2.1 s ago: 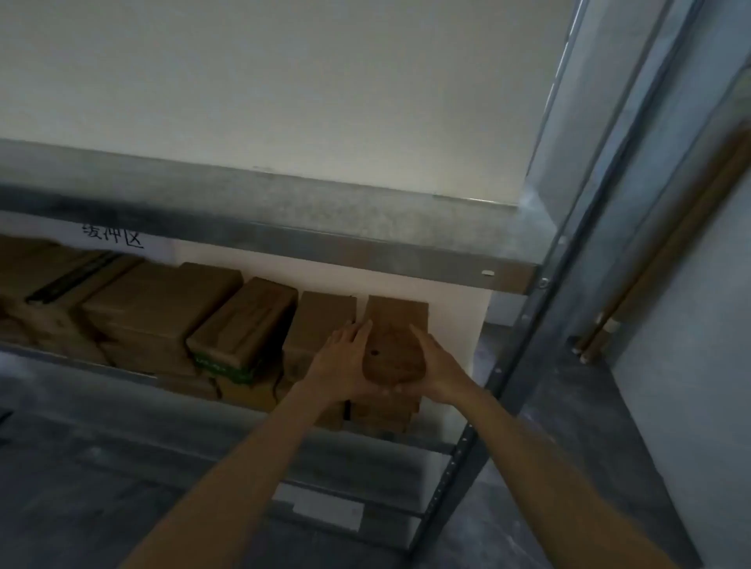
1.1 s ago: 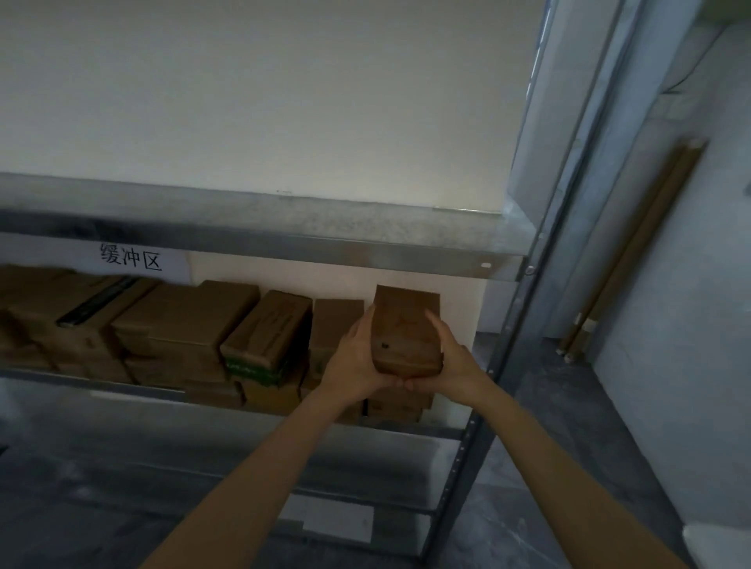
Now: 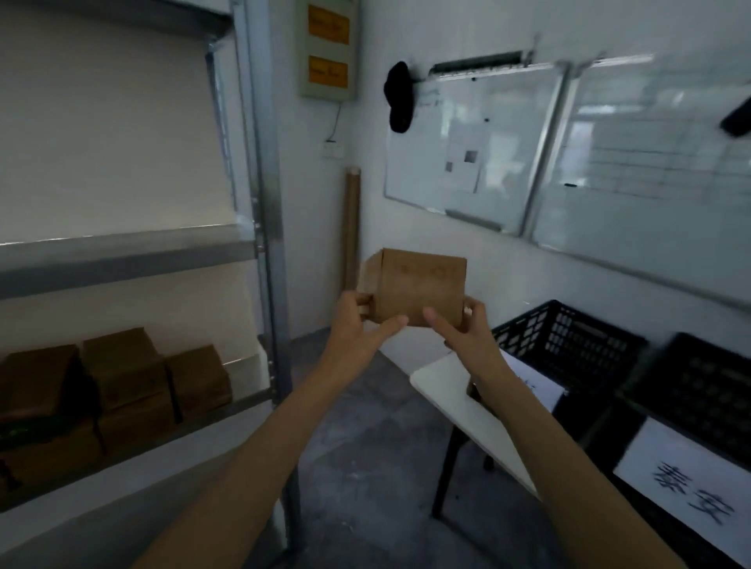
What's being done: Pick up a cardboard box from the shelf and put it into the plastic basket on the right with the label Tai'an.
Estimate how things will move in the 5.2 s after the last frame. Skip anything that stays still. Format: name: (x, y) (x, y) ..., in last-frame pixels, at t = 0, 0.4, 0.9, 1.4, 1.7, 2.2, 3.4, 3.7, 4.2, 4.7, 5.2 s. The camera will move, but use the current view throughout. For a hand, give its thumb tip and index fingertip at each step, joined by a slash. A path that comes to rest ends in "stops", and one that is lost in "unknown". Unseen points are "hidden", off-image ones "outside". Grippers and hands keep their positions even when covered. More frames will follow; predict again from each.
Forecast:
cardboard box with yellow Tai'an note: (415, 287) (593, 315) outside outside outside (736, 379) (674, 413) (680, 406) stops
left hand: (411, 318)/(377, 299) (587, 356)/(529, 295) outside/(698, 338) outside outside/(746, 355) (702, 361)/(697, 340) (654, 358)/(657, 353) (658, 353)/(661, 345) (629, 337)/(613, 317) (501, 325)/(472, 298) (323, 342)/(277, 315)
right hand: (426, 313)/(451, 296) (595, 363)/(650, 303) outside outside outside (715, 401)/outside (658, 431)/(693, 407) (687, 402)/(702, 402) (668, 336)/(673, 330) (538, 317)/(534, 305) (353, 322)/(350, 295)

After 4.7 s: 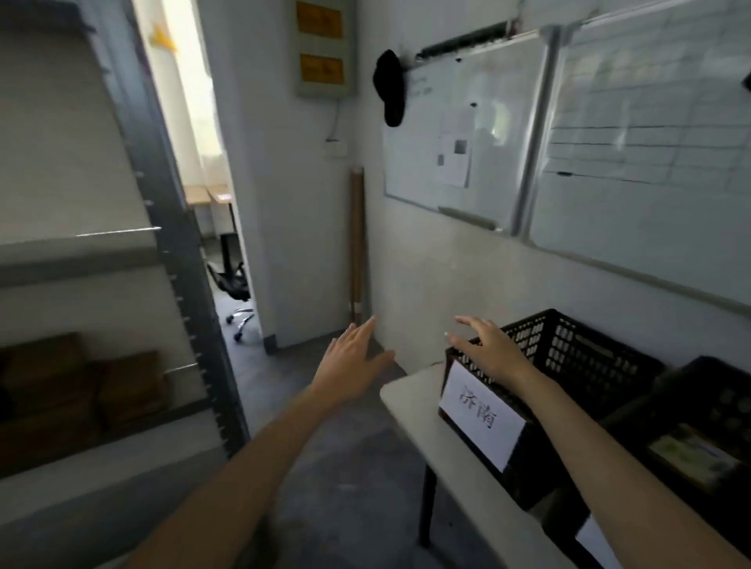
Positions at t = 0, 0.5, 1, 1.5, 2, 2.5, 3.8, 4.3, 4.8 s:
cardboard box with pale green Tai'an note: (131, 388) (131, 388) (131, 388) (129, 381) (138, 380) (139, 381) (272, 300) (530, 296) outside
left hand: (393, 345)/(371, 310) (171, 360)/(130, 328) (101, 363)/(78, 343) (126, 391)/(95, 373) (143, 383)/(99, 372) (150, 382)/(104, 374) (252, 308)/(230, 276) (509, 337)/(466, 274) (750, 448)/(695, 348)
right hand: (445, 336)/(454, 319) (211, 337)/(226, 306) (104, 347)/(126, 317) (128, 383)/(138, 358) (146, 394)/(153, 356) (126, 397)/(152, 349) (249, 325)/(288, 271) (523, 348)/(603, 276) (738, 448)/outside

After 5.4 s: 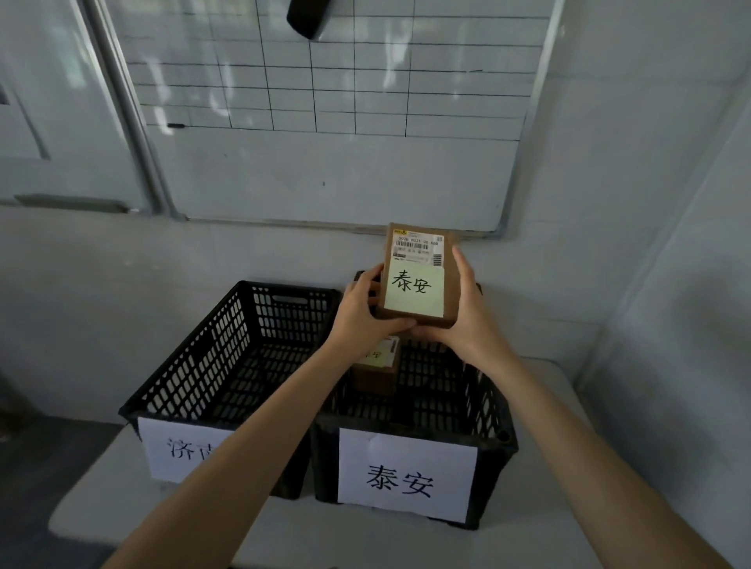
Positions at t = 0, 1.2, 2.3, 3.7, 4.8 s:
cardboard box with pale green Tai'an note: (419, 277) (421, 346) (417, 351) hidden hidden
left hand: (417, 321)/(385, 265) (374, 309)/(373, 298) (376, 309)/(375, 299) outside unknown
right hand: (404, 327)/(454, 244) (412, 368)/(430, 331) (406, 356)/(425, 333) outside unknown

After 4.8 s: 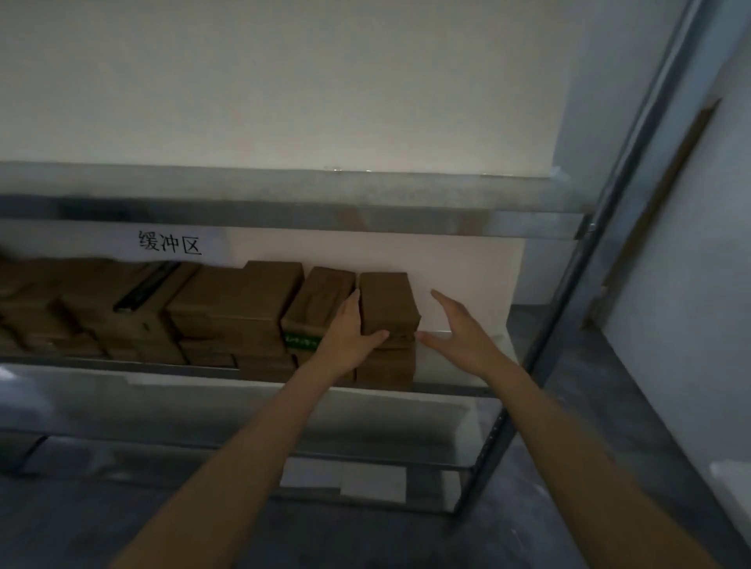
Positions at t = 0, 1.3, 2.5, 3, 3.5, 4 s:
cardboard box with pale green Tai'an note: (388, 306) (387, 307) outside hidden hidden hidden
left hand: (389, 329)/(359, 287) (398, 336)/(370, 288) outside unknown
right hand: (413, 331)/(434, 289) (388, 342)/(399, 285) outside unknown

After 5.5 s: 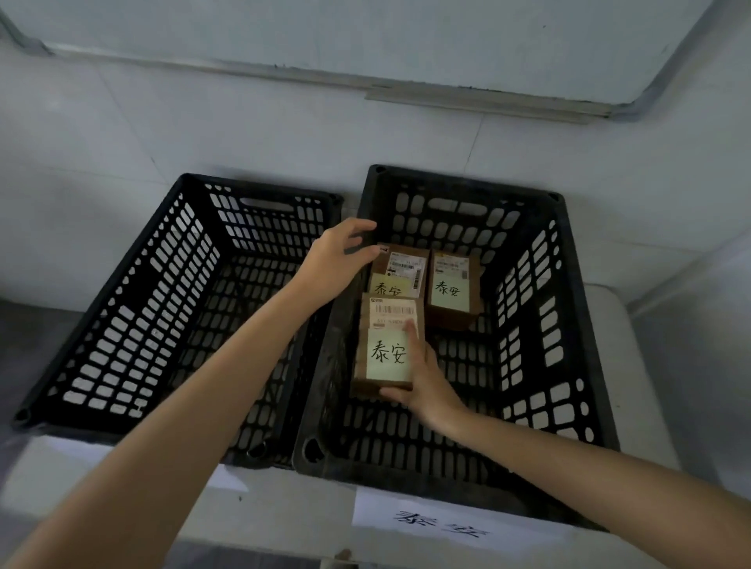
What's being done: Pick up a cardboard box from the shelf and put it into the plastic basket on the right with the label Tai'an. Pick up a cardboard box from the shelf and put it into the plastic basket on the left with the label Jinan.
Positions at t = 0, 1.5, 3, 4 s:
cardboard box with pale green Tai'an note: (390, 343) (382, 365) hidden hidden
right hand: (382, 389)/(413, 318) (402, 338)/(417, 308) unknown

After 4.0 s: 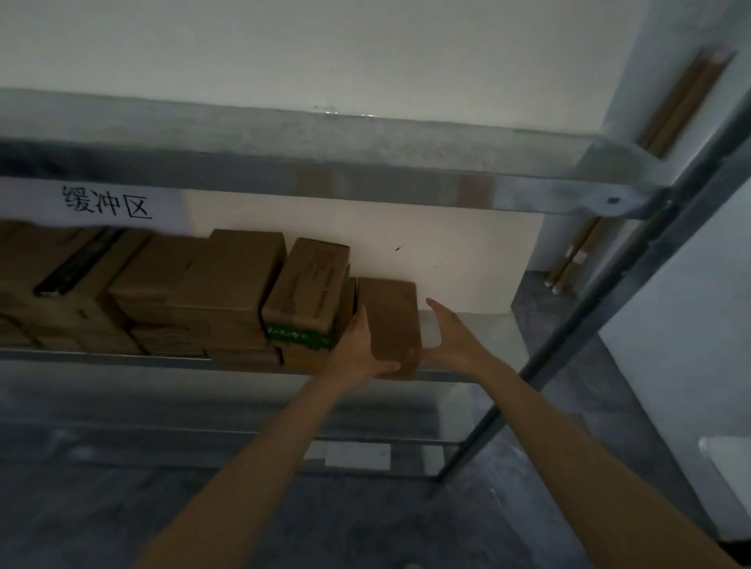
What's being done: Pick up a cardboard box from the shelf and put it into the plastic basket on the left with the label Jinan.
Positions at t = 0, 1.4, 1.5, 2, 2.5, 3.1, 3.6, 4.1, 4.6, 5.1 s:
cardboard box with Jinan note: (388, 325) (442, 336) (465, 343) outside hidden hidden hidden hidden outside outside
left hand: (410, 368)/(372, 301) (452, 339)/(410, 296) (468, 335)/(420, 291) outside/(722, 366) unknown
right hand: (401, 353)/(429, 297) (429, 388)/(474, 297) (450, 395)/(507, 302) outside unknown

